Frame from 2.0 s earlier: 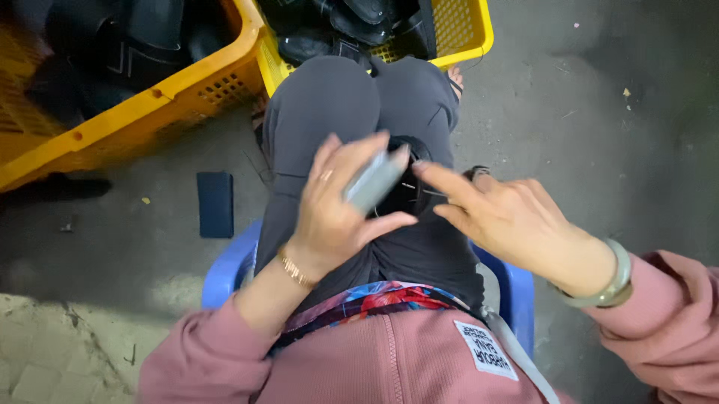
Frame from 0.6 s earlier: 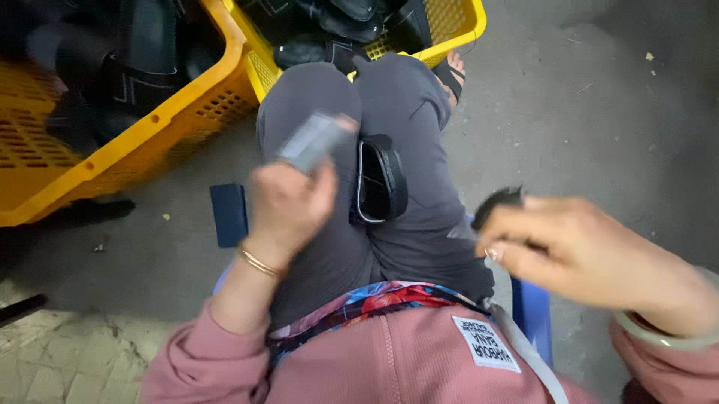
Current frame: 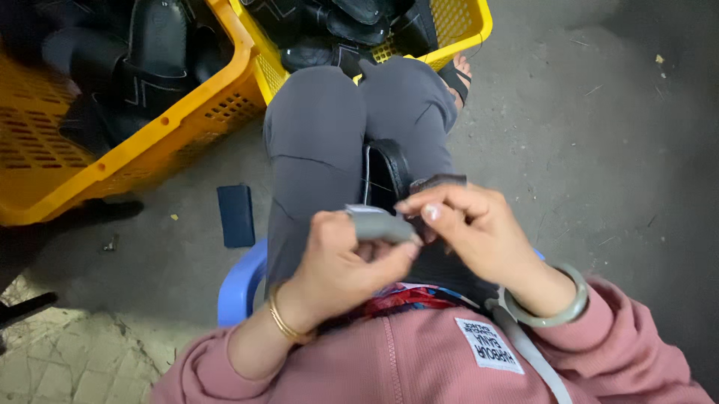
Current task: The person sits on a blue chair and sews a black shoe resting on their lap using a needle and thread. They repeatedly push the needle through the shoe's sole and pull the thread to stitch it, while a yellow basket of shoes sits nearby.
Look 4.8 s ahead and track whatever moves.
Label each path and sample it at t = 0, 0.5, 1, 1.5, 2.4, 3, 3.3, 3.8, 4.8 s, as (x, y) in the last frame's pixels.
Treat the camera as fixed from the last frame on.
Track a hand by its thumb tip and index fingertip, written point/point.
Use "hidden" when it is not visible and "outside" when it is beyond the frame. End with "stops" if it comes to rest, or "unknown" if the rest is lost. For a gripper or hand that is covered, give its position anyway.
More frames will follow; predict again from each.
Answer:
black shoe: (386, 177) (386, 177) (386, 177) (386, 177) (397, 203) (400, 202) (399, 203) (396, 206) (381, 201)
wooden-handled sewing awl: (461, 218) (705, 88) (484, 172) (587, 126) (458, 222) (450, 226) (449, 225) (452, 226) (457, 228)
black thread: (407, 218) (466, 162) (425, 181) (463, 181) (288, 191) (288, 191) (288, 191) (288, 191) (300, 199)
left hand: (418, 245)/(411, 245) (326, 214)/(304, 220) (199, 83)/(233, 66) (189, 136)/(204, 161) (416, 237)/(396, 164) (418, 233)/(401, 161) (420, 234)/(401, 162) (419, 234)/(406, 161) (373, 268)/(369, 267)
right hand: (421, 206)/(403, 207) (664, 85)/(683, 39) (441, 177)/(450, 189) (551, 115)/(550, 93) (481, 235)/(452, 211) (478, 242)/(438, 210) (476, 241)/(438, 213) (461, 224)/(412, 195) (416, 289)/(417, 255)

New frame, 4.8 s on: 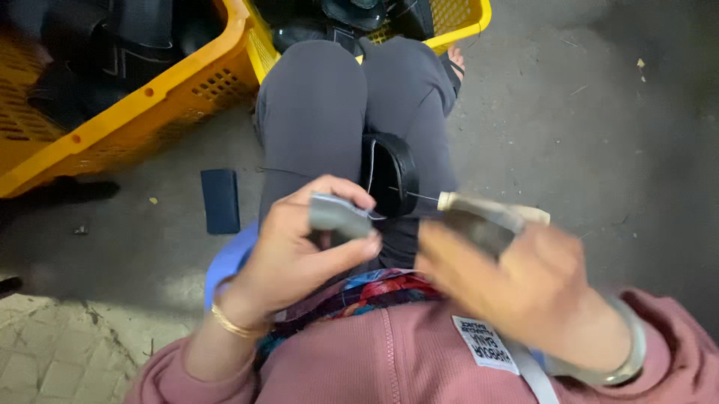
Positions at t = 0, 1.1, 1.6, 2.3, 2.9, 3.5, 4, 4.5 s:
black shoe: (389, 175) (398, 159) (388, 172) (388, 172) (388, 172) (388, 172) (388, 172) (404, 175)
wooden-handled sewing awl: (466, 205) hidden (505, 200) (476, 220) (474, 202) (473, 186) (548, 170) (464, 181)
black thread: (298, 174) (296, 177) (310, 167) (418, 193) (272, 177) (422, 189) (477, 161) (438, 152)
left hand: (378, 244)/(374, 243) (412, 198)/(430, 171) (262, 124)/(227, 81) (365, 195)/(374, 160) (373, 206)/(375, 156) (228, 77)/(274, 75) (203, 114)/(224, 142) (414, 218)/(406, 136)
right hand: (421, 266)/(424, 231) (652, 258)/(539, 266) (456, 229)/(468, 191) (443, 204)/(416, 188) (453, 243)/(417, 200) (440, 198)/(433, 187) (532, 129)/(516, 130) (427, 175)/(418, 156)

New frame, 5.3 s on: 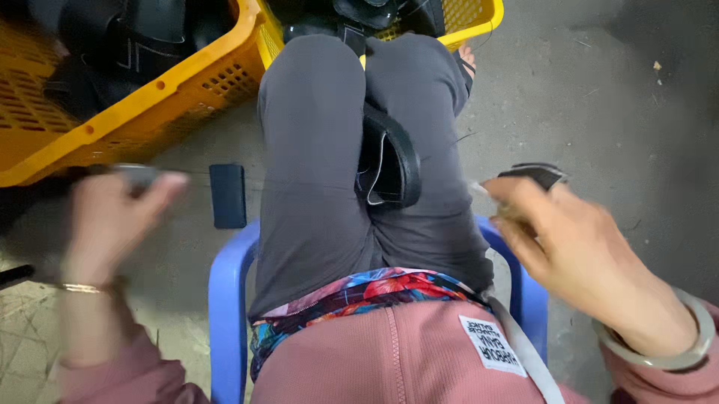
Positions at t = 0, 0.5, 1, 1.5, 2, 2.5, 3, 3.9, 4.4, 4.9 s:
black shoe: (390, 159) (402, 167) (400, 142) (402, 146) (407, 154) (396, 150) (396, 150) (397, 135) (394, 150) (394, 150)
wooden-handled sewing awl: (501, 206) (451, 209) (455, 161) (447, 168) (445, 170) (446, 185) (443, 186) (479, 227) (502, 253) (472, 182)
black thread: (298, 185) (278, 173) (278, 173) (278, 173) (278, 173) (283, 173) (281, 173) (284, 178) (417, 222) (419, 174)
left hand: (183, 177)/(154, 215) (408, 212)/(405, 140) (417, 175)/(395, 99) (421, 184)/(404, 107) (419, 193)/(411, 121) (390, 222)/(391, 187) (387, 186)/(385, 139) (399, 200)/(425, 152) (359, 152)/(366, 146) (386, 201)/(366, 208)
right hand: (502, 228)/(493, 192) (471, 225)/(436, 189) (481, 185)/(444, 144) (492, 194)/(442, 155) (462, 186)/(439, 161) (453, 201)/(433, 158) (459, 194)/(430, 163) (500, 201)/(432, 167) (515, 258)/(469, 204) (437, 180)/(432, 190)

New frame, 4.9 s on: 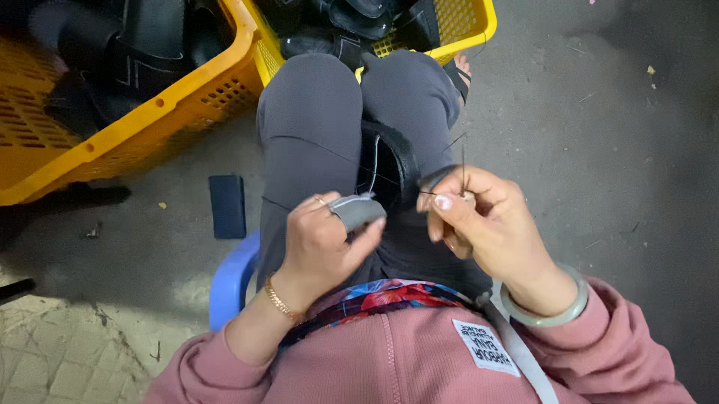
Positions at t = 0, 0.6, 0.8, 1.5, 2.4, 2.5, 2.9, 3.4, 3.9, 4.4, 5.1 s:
black shoe: (388, 166) (388, 166) (388, 166) (388, 166) (388, 166) (388, 166) (397, 203) (401, 197) (407, 198) (408, 202) (389, 189)
wooden-handled sewing awl: (467, 200) (480, 179) (483, 173) (557, 192) (462, 190) (494, 193) (452, 241) (455, 238) (457, 235) (455, 230) (462, 236)
black thread: (416, 191) (431, 178) (437, 174) (472, 188) (324, 220) (310, 218) (280, 221) stops
left hand: (384, 218)/(364, 226) (325, 244)/(299, 260) (303, 148)/(340, 138) (387, 190)/(392, 158) (290, 226)/(263, 240) (185, 219)/(165, 234) (416, 258)/(398, 179) (419, 240)/(404, 171) (422, 237)/(410, 169) (425, 237)/(423, 169) (404, 243)/(379, 248)

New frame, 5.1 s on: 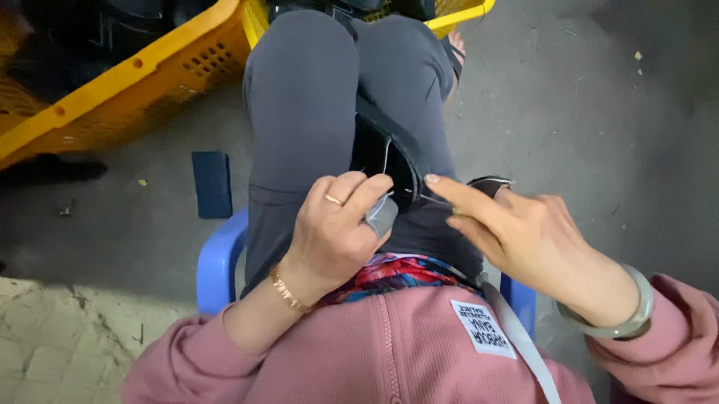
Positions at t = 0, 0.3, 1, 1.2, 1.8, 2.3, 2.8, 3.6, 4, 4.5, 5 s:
black shoe: (388, 157) (392, 156) (392, 150) (393, 147) (387, 159) (387, 159) (387, 159) (387, 159) (387, 159) (404, 175) (401, 180)
wooden-handled sewing awl: (458, 210) (441, 205) (463, 212) (470, 214) (497, 223) (707, 153) (494, 188) (537, 159) (446, 206) (485, 204) (436, 195)
black thread: (276, 190) (271, 188) (284, 191) (287, 191) (435, 204) (471, 177) (431, 199) (311, 180) (279, 162) stops
left hand: (402, 214)/(376, 220) (390, 211)/(395, 197) (414, 199)/(435, 174) (402, 190)/(432, 171) (385, 215)/(368, 219) (370, 220)/(360, 184) (227, 81)/(271, 70) (244, 160)/(247, 162) (318, 180)/(312, 138) (420, 208)/(416, 145) (421, 210)/(419, 150)
right hand: (457, 221)/(440, 183) (452, 222)/(428, 179) (608, 257)/(527, 228) (560, 283)/(517, 230) (457, 222)/(449, 232) (652, 138)/(695, 79) (455, 185)/(456, 197) (513, 186)/(503, 151) (476, 228)/(434, 190) (515, 226)/(446, 190) (450, 212)/(437, 186)

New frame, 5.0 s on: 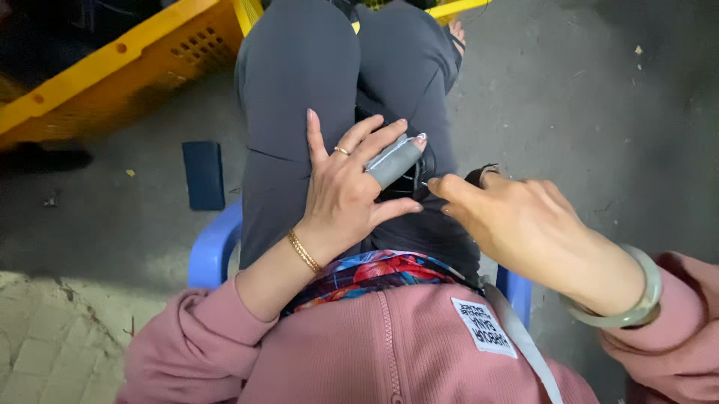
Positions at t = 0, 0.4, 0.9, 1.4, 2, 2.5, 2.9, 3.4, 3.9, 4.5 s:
black shoe: (402, 177) (397, 159) (397, 159) (396, 137) (396, 149) (396, 149) (396, 149) (396, 149) (396, 149) (383, 130)
wooden-handled sewing awl: (438, 193) (445, 199) hidden hidden (476, 212) (483, 224) (672, 146) (510, 173) (588, 173) (417, 133)
black thread: (276, 157) (276, 187) (277, 206) (283, 197) (410, 197) (404, 193) (487, 156) (470, 168) (527, 167) hidden
left hand: (423, 209)/(422, 147) (398, 262)/(397, 255) (403, 215)/(419, 158) (415, 189)/(442, 166) (383, 200)/(376, 188) (446, 252)/(439, 251) (346, 214)/(335, 181) (222, 60)/(269, 48) (188, 125)/(205, 145) (433, 216)/(385, 199)
right hand: (452, 212)/(438, 184) (460, 213)/(433, 175) (480, 218)/(437, 180) (593, 270)/(543, 228) (432, 220)/(446, 210) (457, 211)/(429, 207) (610, 140)/(633, 86) (472, 172)/(470, 185) (596, 131)/(573, 137) (396, 145)/(382, 118)

